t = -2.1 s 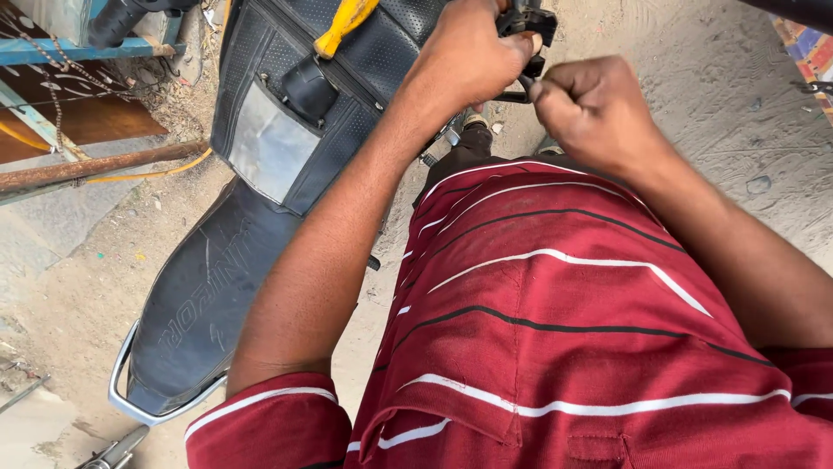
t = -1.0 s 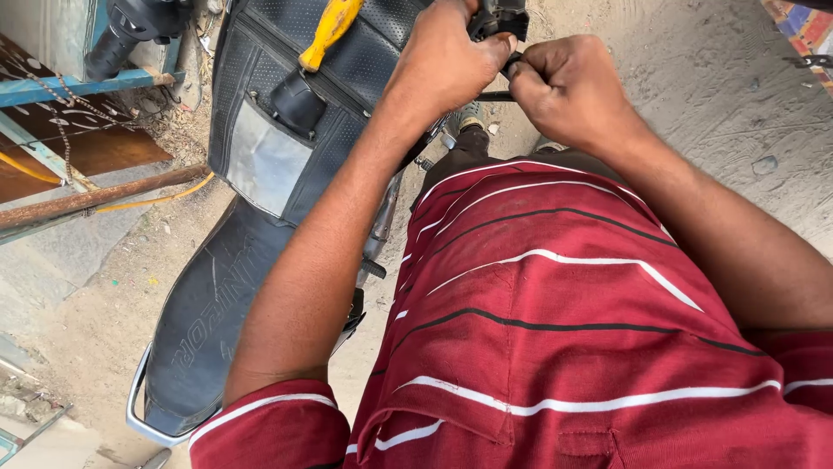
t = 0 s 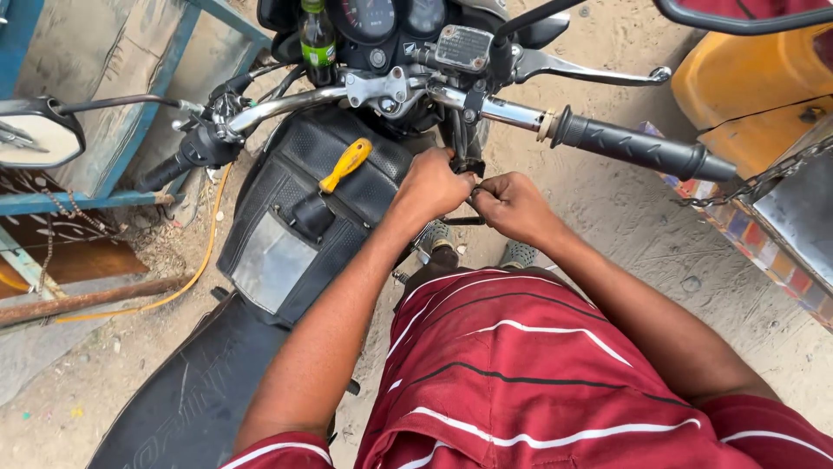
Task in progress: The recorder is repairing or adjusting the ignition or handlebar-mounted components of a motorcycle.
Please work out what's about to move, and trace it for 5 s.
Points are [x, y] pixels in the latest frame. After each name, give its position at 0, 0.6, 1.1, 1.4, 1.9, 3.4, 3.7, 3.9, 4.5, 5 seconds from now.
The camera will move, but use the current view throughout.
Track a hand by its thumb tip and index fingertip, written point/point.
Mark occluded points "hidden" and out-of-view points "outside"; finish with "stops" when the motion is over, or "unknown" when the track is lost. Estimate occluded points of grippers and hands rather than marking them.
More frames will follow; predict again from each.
black handlebar switch housing: [469, 168] [465, 166] [467, 165] [469, 165] [470, 162] hidden hidden [472, 182] [478, 148] [476, 141]
small thin metal tool: [472, 194] [470, 197] [470, 189] [471, 186] [470, 197] hidden hidden hidden [486, 169] [492, 172]
right hand: [479, 197]/[489, 217] [478, 197]/[489, 216] [475, 199]/[486, 217] [475, 199]/[482, 221] [473, 200]/[483, 223] [493, 211]/[495, 206] [491, 210]/[482, 213] [498, 215]/[491, 212] [493, 178]/[496, 186] [498, 178]/[507, 201]

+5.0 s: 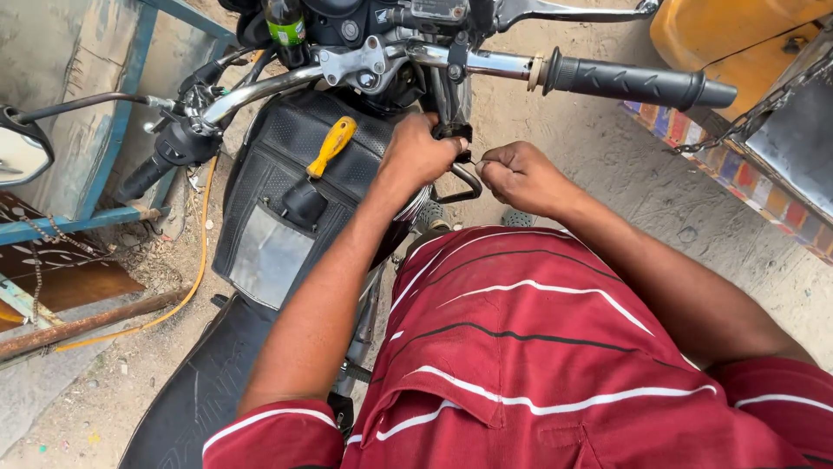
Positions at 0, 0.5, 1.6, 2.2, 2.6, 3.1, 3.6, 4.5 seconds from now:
black handlebar switch housing: [456, 134] [460, 134] [461, 139] [464, 140] [444, 134] [433, 133] [435, 126] [429, 124]
small thin metal tool: [474, 164] [466, 160] [476, 168] [473, 161] [462, 161] [454, 159] [456, 158] hidden
left hand: [459, 144]/[446, 141] [458, 146]/[452, 144] [467, 144]/[449, 137] [461, 147]/[451, 140] [449, 140]/[436, 135] [434, 141]/[421, 134] [438, 139]/[427, 132] [436, 137]/[426, 125]
right hand: [480, 170]/[492, 192] [480, 164]/[489, 185] [480, 169]/[492, 193] [483, 170]/[490, 192] [467, 160]/[481, 181] [458, 155]/[475, 175] [459, 153]/[476, 174] [455, 148]/[469, 169]

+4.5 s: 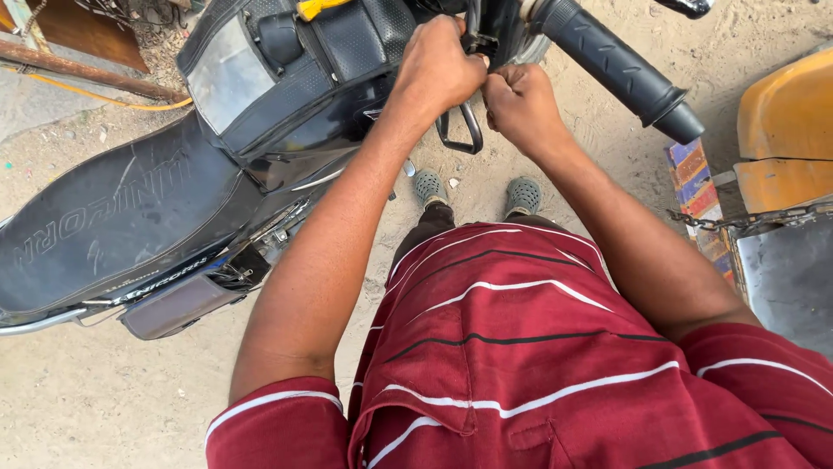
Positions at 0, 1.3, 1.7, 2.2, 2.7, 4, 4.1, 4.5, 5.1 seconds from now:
black handlebar switch housing: [480, 46] [490, 57] [490, 47] [489, 51] [495, 54] [487, 55] [486, 52] [485, 57] [487, 48]

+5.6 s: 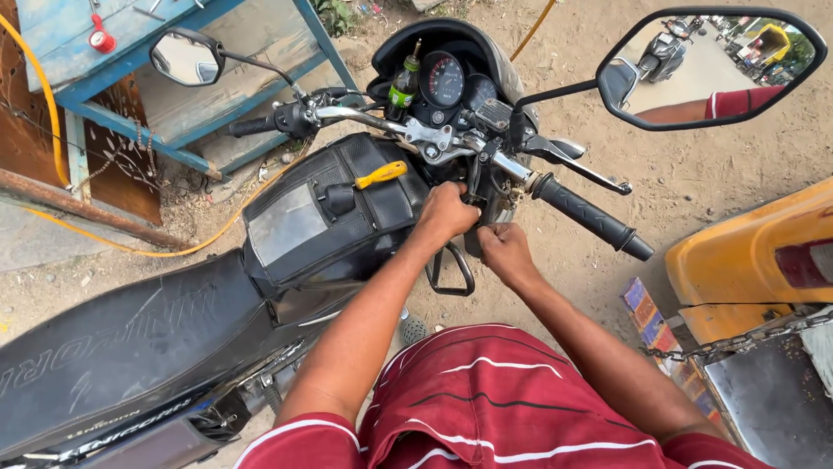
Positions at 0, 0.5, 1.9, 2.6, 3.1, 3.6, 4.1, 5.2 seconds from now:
right hand: [482, 233]/[483, 254] [485, 224]/[484, 247] [488, 229]/[494, 237] [503, 224]/[489, 238] [485, 228]/[488, 242] [487, 236]/[489, 258] [485, 233]/[485, 251] [482, 233]/[485, 252]

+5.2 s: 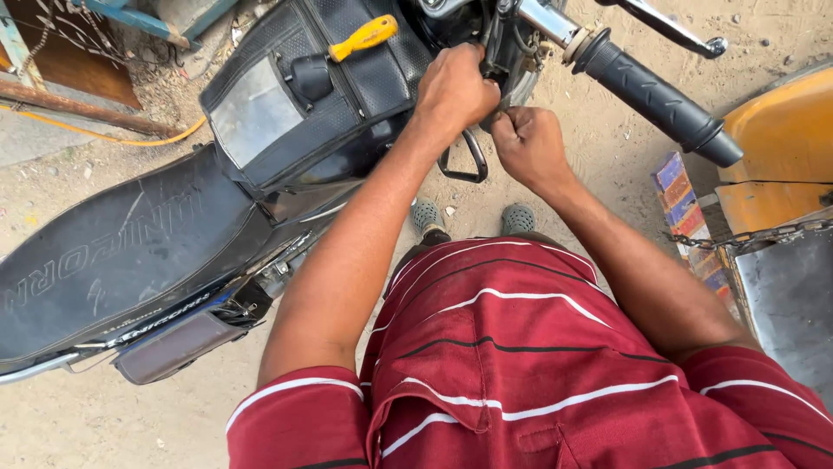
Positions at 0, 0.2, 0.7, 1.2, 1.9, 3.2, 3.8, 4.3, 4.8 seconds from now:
black handlebar switch housing: [496, 78] [501, 82] [490, 78] [497, 84] [500, 81] [535, 83] [545, 80] [520, 82] [515, 80]
small thin metal tool: hidden hidden hidden hidden hidden [568, 129] [548, 118] [529, 108] [521, 118]
left hand: [490, 85]/[485, 51] [488, 94]/[486, 74] [488, 95]/[484, 72] [489, 95]/[481, 69] [486, 94]/[481, 75] [527, 99]/[534, 85] [558, 79]/[542, 82] [521, 88]/[509, 75] [516, 85]/[508, 71]
right hand: [504, 117]/[507, 143] [503, 117]/[506, 138] [497, 122]/[501, 143] [497, 119]/[501, 140] [505, 113]/[505, 142] [582, 111]/[559, 141] [558, 112]/[569, 103] [532, 114]/[532, 135] [526, 124]/[524, 146]

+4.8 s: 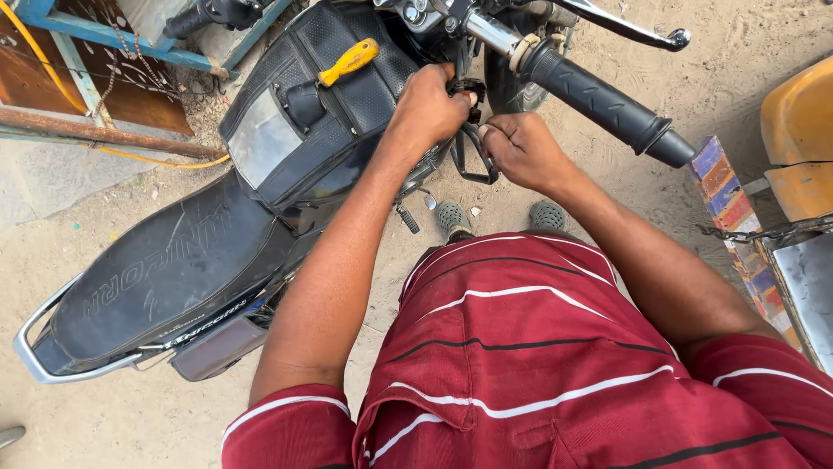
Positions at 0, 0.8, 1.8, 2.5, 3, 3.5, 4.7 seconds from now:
right hand: [483, 134]/[487, 154] [484, 126]/[490, 148] [485, 114]/[489, 138] [486, 113]/[485, 140] [484, 123]/[487, 152] [481, 110]/[482, 132] [482, 132]/[494, 151]

